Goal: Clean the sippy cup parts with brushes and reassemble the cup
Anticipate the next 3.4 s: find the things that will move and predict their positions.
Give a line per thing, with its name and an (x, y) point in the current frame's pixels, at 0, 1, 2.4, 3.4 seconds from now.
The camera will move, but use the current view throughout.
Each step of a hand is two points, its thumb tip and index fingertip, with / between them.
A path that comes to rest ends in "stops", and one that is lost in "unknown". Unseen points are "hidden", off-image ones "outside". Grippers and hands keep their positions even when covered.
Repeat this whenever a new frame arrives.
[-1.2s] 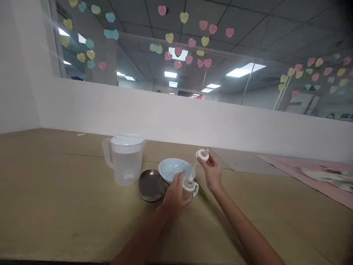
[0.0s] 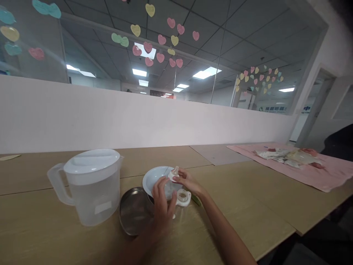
clear plastic pitcher with white lid: (95, 188) (95, 188) (109, 179) (131, 163)
white screw collar ring: (174, 176) (180, 180) (177, 189) (177, 189)
left hand: (173, 191)/(169, 180) (165, 190)/(162, 190) (104, 149)/(97, 147) (131, 139)/(120, 130)
right hand: (174, 179)/(172, 172) (178, 183)/(179, 176) (192, 177)/(184, 180) (184, 192)/(178, 186)

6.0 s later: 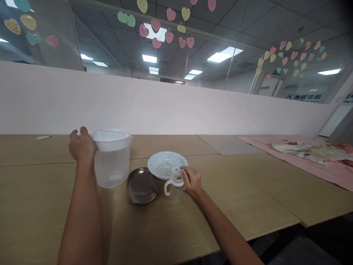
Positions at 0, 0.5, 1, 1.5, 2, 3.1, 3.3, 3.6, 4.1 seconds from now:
weighted silicone straw: hidden hidden hidden hidden (179, 159) (176, 143) (176, 143) (179, 143) (169, 146)
yellow sponge brush with green handle: hidden hidden (190, 171) (192, 161) (189, 152) stops
right hand: (184, 172)/(179, 170) (193, 163)/(191, 166) (189, 174)/(190, 173) (196, 172)/(194, 169) (195, 163)/(192, 159) (194, 163)/(190, 168) stops

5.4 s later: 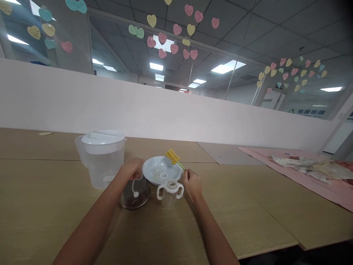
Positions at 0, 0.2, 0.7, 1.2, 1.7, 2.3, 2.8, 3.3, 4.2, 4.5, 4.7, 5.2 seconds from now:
white screw collar ring: (164, 176) (164, 176) (164, 176) (164, 176) (164, 176) (164, 176) (164, 176) (164, 176) (164, 176) (164, 176) (164, 172) (164, 162)
weighted silicone straw: (133, 186) (128, 191) stops
clear plastic dome cap: (156, 173) (156, 173) (161, 165) (166, 157) (168, 157) (136, 176) (137, 178) hidden hidden hidden (136, 174) (136, 174)
clear silicone spout: (160, 169) (160, 169) (160, 169) (160, 169) (160, 169) (160, 169) (160, 169) (159, 167) (138, 180) (138, 185) stops
left hand: (139, 178)/(138, 178) (146, 170)/(146, 168) (162, 168)/(161, 163) (166, 160)/(170, 152) (169, 151)/(169, 150) (137, 175)/(145, 165) (140, 175)/(145, 170) (157, 170)/(160, 168) (139, 177)/(139, 177) (146, 174)/(146, 173) (165, 175)/(164, 175) (167, 160)/(166, 163)

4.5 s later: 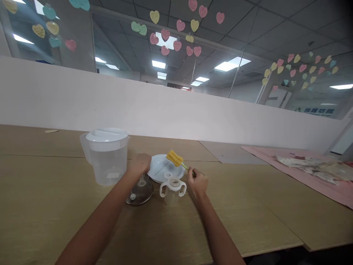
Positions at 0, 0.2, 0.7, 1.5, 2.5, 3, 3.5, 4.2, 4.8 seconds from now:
clear sippy cup with white handles: (173, 190) (173, 190) (173, 190) (173, 190) (173, 190) (173, 190) (173, 190) (178, 186) (158, 150)
white screw collar ring: (167, 175) (167, 171) (167, 160) (162, 153) (140, 178) (141, 181) (141, 183) stops
yellow sponge brush with green handle: (181, 163) (181, 163) (182, 162) (185, 166) (184, 165) (183, 165) (183, 165) (198, 157) (182, 160)
left hand: (148, 172)/(148, 171) (167, 172)/(166, 173) (170, 158)/(168, 161) (161, 153)/(160, 156) (146, 179)/(143, 174) (142, 183)/(144, 177) (152, 173)/(153, 166) (179, 195)/(183, 178) (160, 153)/(167, 143)
right hand: (191, 168)/(191, 177) (191, 168)/(190, 176) (193, 168)/(191, 176) (196, 170)/(193, 180) (196, 170)/(193, 180) (195, 169)/(192, 179) (195, 169)/(192, 179) (202, 171)/(198, 173) (194, 171)/(191, 165)

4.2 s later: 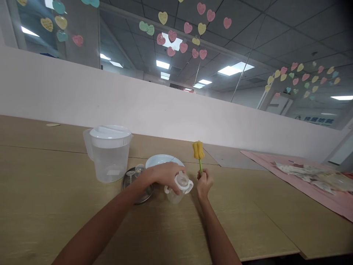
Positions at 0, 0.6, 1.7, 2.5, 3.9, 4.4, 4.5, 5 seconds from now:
clear sippy cup with white handles: (179, 186) (160, 150) (159, 150) (170, 193) stops
weighted silicone straw: (131, 179) (131, 179) (131, 179) (131, 179) (131, 182) (165, 150) (163, 149) (165, 146)
yellow sponge brush with green handle: (200, 159) (184, 161) (190, 161) (187, 178) (189, 182) stops
thin wire straw brush: (161, 169) (161, 169) (161, 169) (161, 169) (180, 140) (190, 125) (186, 127) (193, 125)
left hand: (181, 195)/(184, 179) (163, 153)/(170, 143) (164, 152)/(167, 142) (173, 193)/(179, 175) (138, 173)/(138, 168) (168, 146)/(167, 144) (168, 144)/(167, 143) (171, 142)/(171, 141)
right hand: (203, 173)/(198, 174) (194, 173)/(192, 167) (200, 172)/(197, 168) (189, 180)/(189, 184) (175, 148)/(177, 146) (178, 133)/(176, 132) (178, 134)/(177, 133) (183, 132)/(183, 131)

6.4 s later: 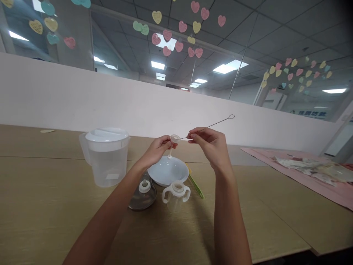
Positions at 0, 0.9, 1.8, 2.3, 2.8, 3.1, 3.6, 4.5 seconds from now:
weighted silicone straw: (172, 145) (177, 149) (176, 146) (179, 150) (173, 145) (175, 150) (173, 150) (171, 166)
thin wire straw brush: (208, 127) (195, 139) (187, 141) (203, 142) (192, 152) (184, 158) (168, 172) (168, 172)
left hand: (176, 141)/(178, 145) (179, 147)/(182, 150) (180, 148)/(181, 149) (184, 150)/(185, 154) (178, 147)/(180, 149) (179, 150)/(180, 152) (174, 145)/(174, 147) (148, 179)/(146, 180)
right hand: (191, 134)/(190, 133) (216, 120)/(203, 133) (195, 133)/(198, 144) (215, 137)/(219, 143) unknown

